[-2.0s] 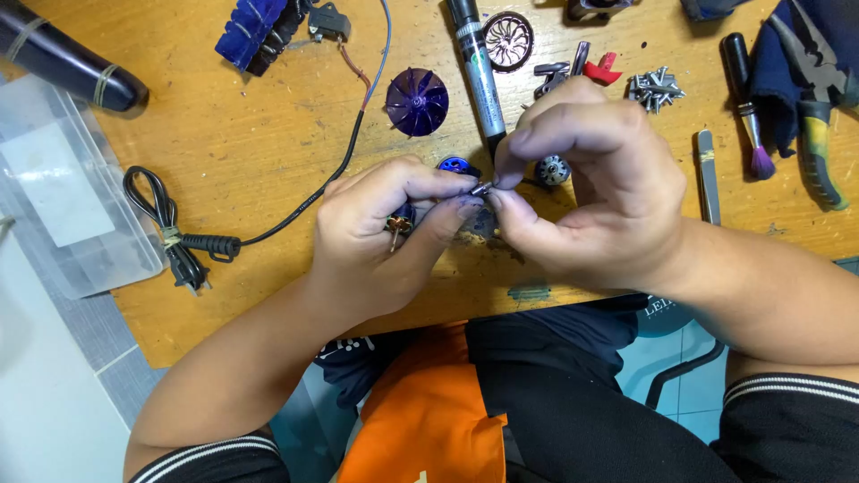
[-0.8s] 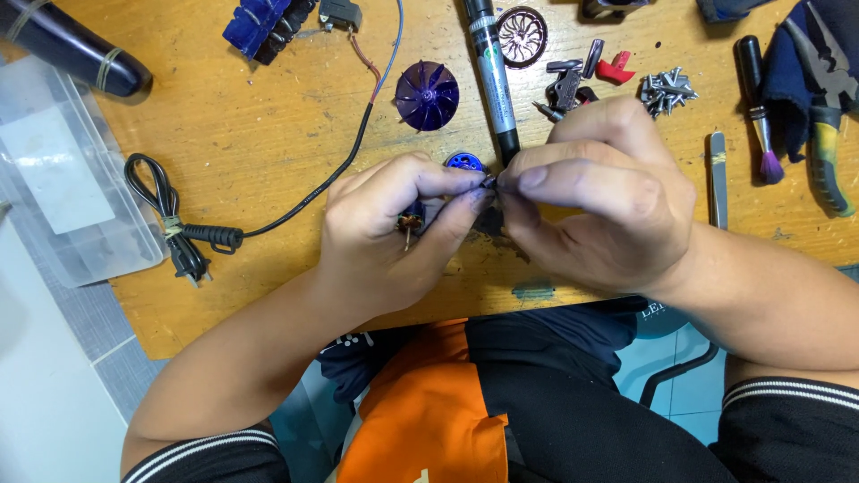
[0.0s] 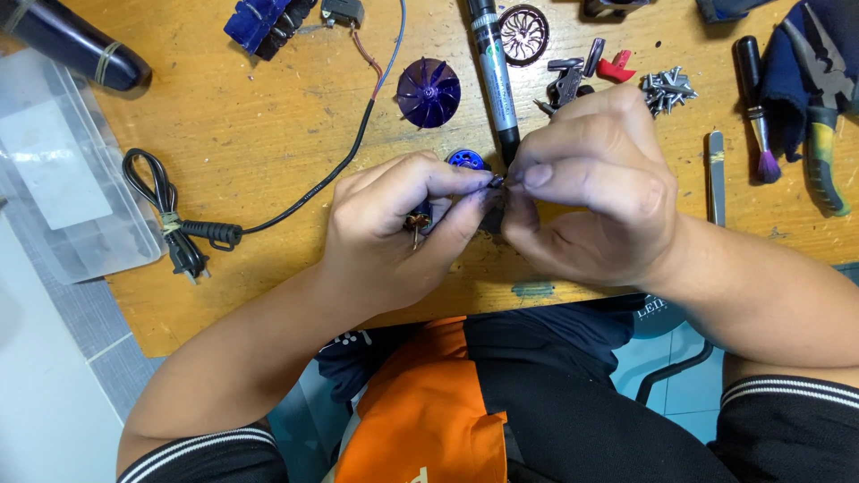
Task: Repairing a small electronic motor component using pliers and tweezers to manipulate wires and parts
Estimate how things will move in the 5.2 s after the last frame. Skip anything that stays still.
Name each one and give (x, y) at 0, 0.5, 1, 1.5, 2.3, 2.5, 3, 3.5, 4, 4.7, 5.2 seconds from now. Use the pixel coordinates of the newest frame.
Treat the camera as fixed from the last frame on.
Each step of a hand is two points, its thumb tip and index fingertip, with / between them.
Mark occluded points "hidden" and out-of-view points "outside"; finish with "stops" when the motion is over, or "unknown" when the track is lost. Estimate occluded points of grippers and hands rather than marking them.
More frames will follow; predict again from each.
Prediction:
small motor rotor with copper windings: (417, 220) (422, 221) (428, 223) (393, 190) (391, 199) (391, 197) (390, 179) (383, 162) (380, 170) (360, 179) (376, 185)
green-handled cutting pliers: hidden hidden hidden hidden hidden hidden hidden outside (786, 99) (563, 95) (530, 156)
tiny dark cylindrical motor part: (497, 181) (499, 183) (499, 186) (477, 160) (476, 183) (475, 181) (469, 165) (460, 153) (459, 150) (425, 138) (433, 164)
left hand: (485, 199)/(480, 185) (492, 198)/(485, 188) (491, 198)/(482, 191) (467, 169)/(462, 157) (464, 191)/(465, 173) (461, 189)/(461, 174) (459, 173)/(457, 164) (447, 161)/(451, 147) (448, 162)/(452, 145) (418, 142)/(421, 127) (427, 178)/(429, 158)
right hand: (514, 174)/(542, 183) (496, 194)/(529, 197) (495, 189)/(533, 212) (554, 154)/(621, 123) (850, 165)/outside outside outside outside outside/(854, 103) (648, 96)/(643, 159) (596, 147)/(552, 184)

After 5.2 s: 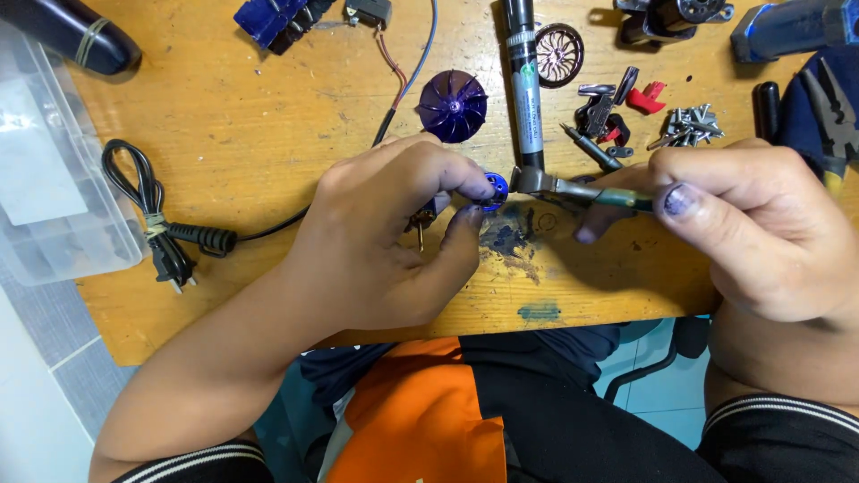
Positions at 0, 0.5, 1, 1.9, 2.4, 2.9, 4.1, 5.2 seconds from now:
small motor rotor with copper windings: (421, 217) (431, 223) (434, 224) (428, 222) (446, 237) (424, 223) (431, 216) (404, 221)
green-handled cutting pliers: (577, 193) (556, 202) (557, 196) (561, 200) (569, 215) (568, 214) (662, 135) (585, 184)
tiny dark cylindrical motor part: (486, 200) (486, 204) (496, 195) (507, 192) (523, 214) (518, 198) (518, 205) (497, 188)
left hand: (475, 213)/(484, 195) (475, 211)/(477, 196) (479, 203)/(488, 189) (475, 202)/(488, 194) (501, 223)/(518, 206) (503, 207)/(514, 190) (504, 212)/(533, 188) (485, 194)/(493, 176)
right hand: (659, 197)/(592, 221) (637, 210)/(668, 253) (635, 206)/(597, 226) (623, 235)/(603, 210) (574, 229)/(563, 200) (577, 226)/(567, 201) (582, 215)/(655, 218) (618, 230)/(584, 224)

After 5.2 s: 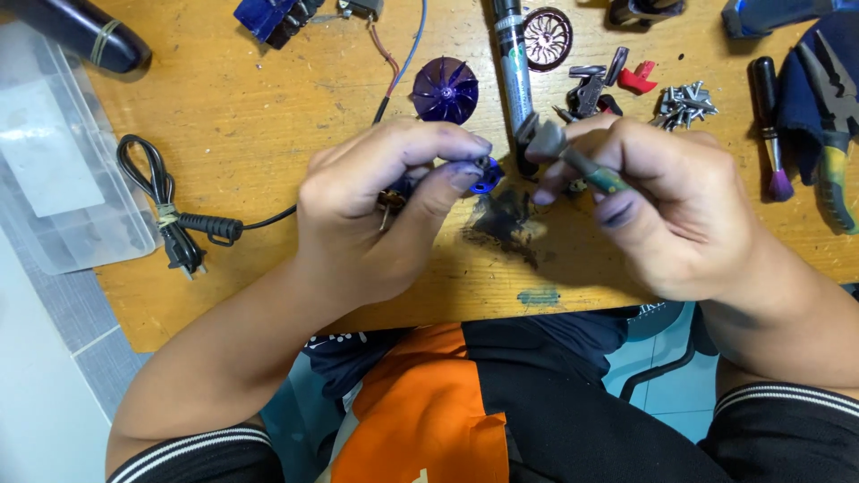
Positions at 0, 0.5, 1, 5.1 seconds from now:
small motor rotor with copper windings: (392, 197) (402, 208) (408, 214) (385, 152)
green-handled cutting pliers: (570, 158) (546, 181) (545, 178) hidden
tiny dark cylindrical motor part: (482, 162) (495, 167) (498, 167) (467, 134)
left hand: (471, 169)/(477, 151) (467, 167)/(488, 156) (460, 170)/(490, 160) (454, 138)/(467, 119)
right hand: (601, 200)/(573, 200) (600, 214)/(575, 210) (594, 211)/(589, 208) unknown

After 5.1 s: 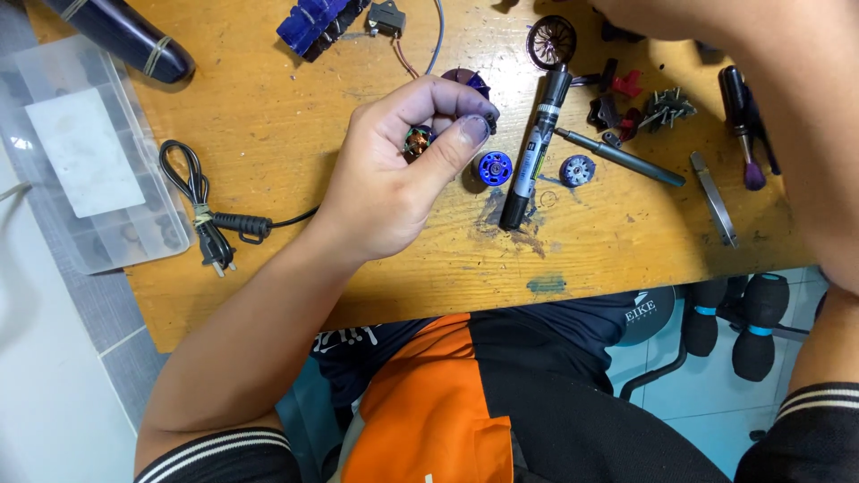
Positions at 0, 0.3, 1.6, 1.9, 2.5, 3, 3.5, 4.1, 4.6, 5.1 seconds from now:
small motor rotor with copper windings: (417, 141) (430, 153) (483, 119) (496, 132) (505, 139) (516, 137) (514, 117) (520, 122) (543, 114) (526, 123)
tiny dark cylindrical motor part: (490, 123) (504, 137) hidden hidden hidden hidden hidden hidden hidden hidden
left hand: (479, 127)/(489, 111) (493, 140)/(503, 133) (497, 147)/(504, 73) (505, 159)/(498, 106) (506, 162)/(508, 105) (507, 160)/(510, 117) (444, 57)/outside outside outside (496, 146)/(493, 109)

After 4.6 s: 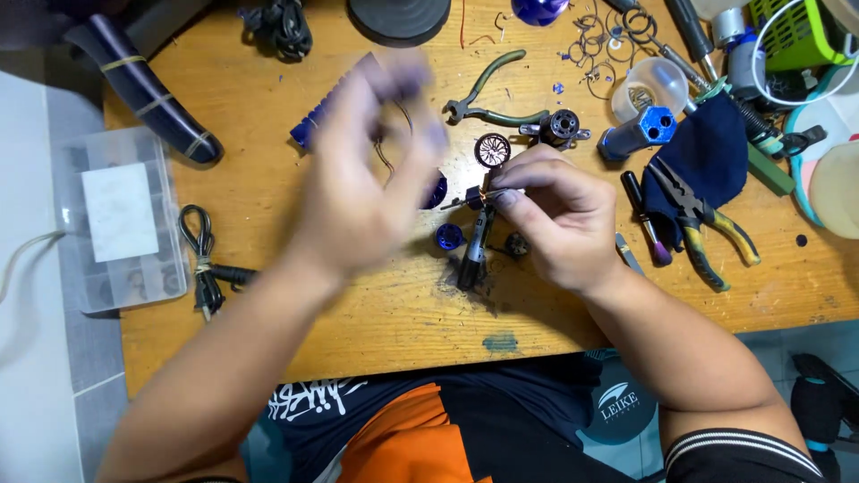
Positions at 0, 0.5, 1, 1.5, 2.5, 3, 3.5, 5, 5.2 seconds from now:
small motor rotor with copper windings: (476, 197) (464, 203) (463, 212) (460, 210) (465, 210) (466, 214) (465, 213) (461, 225) (461, 225)
left hand: (426, 112)/(428, 80) (443, 219)/(439, 192) (443, 220)/(442, 209) stops
right hand: (503, 193)/(498, 185) (487, 199)/(486, 199) (487, 210)/(485, 207) (482, 207)/(481, 202) (488, 205)/(485, 206) (488, 206)/(484, 213) (493, 212)/(492, 209) (475, 235)/(481, 218) (475, 233)/(481, 217)

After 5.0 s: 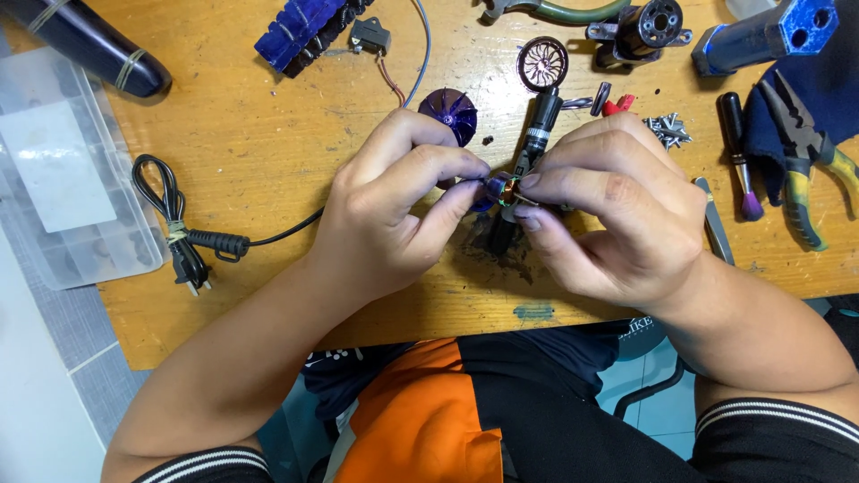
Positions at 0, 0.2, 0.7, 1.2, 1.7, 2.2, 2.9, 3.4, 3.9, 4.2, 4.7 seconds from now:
small motor rotor with copper windings: (501, 189) (500, 189) (483, 180) (481, 195) (478, 178) (468, 164) (481, 176) stops
metal tweezers: (715, 224) (715, 224) (718, 212) (721, 202) (723, 194) (600, 127) (619, 191) (621, 189) (636, 183) (628, 174) (632, 170)
left hand: (473, 176)/(474, 167) (474, 178)/(472, 168) (486, 207)/(491, 160) (491, 211)/(473, 179) (486, 199)/(473, 159) (483, 198)/(458, 145) (488, 197)/(471, 162) (488, 200)/(473, 164) (487, 195)/(470, 157) (489, 199)/(474, 160) (490, 197)/(477, 162)
right hand: (521, 207)/(531, 182) (522, 206)/(531, 180) (593, 156)/(577, 142) (695, 208)/(710, 177) (721, 209)/(734, 184) (578, 150)/(619, 95) (556, 192)/(610, 177) (562, 196)/(619, 173) (579, 189)/(646, 163) (567, 186)/(626, 158) (566, 176)/(629, 157)

